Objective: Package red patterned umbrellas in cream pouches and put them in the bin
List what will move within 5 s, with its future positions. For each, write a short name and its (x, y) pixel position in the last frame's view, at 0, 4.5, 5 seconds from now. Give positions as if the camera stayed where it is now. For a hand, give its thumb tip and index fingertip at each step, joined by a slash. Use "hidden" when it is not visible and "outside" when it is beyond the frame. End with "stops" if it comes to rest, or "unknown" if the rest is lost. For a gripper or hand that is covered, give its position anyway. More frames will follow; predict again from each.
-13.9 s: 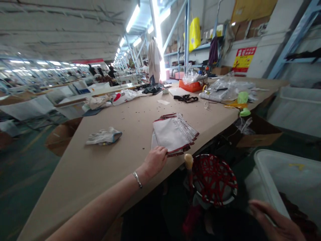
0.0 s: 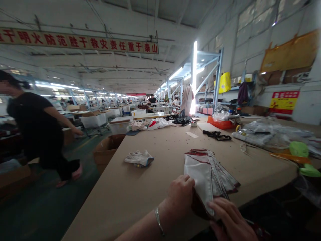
red patterned pouch with cream lining: (199, 182) (224, 210) outside
left hand: (189, 187)/(193, 189) (220, 205)/(215, 199) (183, 200)/(182, 200)
right hand: (210, 219)/(205, 201) (238, 220)/(230, 211) unknown

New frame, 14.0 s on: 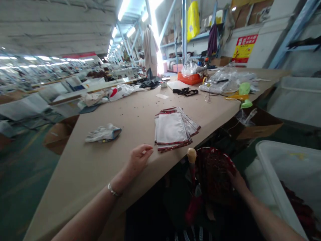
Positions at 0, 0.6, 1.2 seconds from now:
left hand: (152, 151)/(153, 150) (160, 144)/(164, 145) (159, 146)/(163, 149)
right hand: (228, 168)/(228, 166) (217, 190)/(214, 185) (166, 152)/(162, 138)

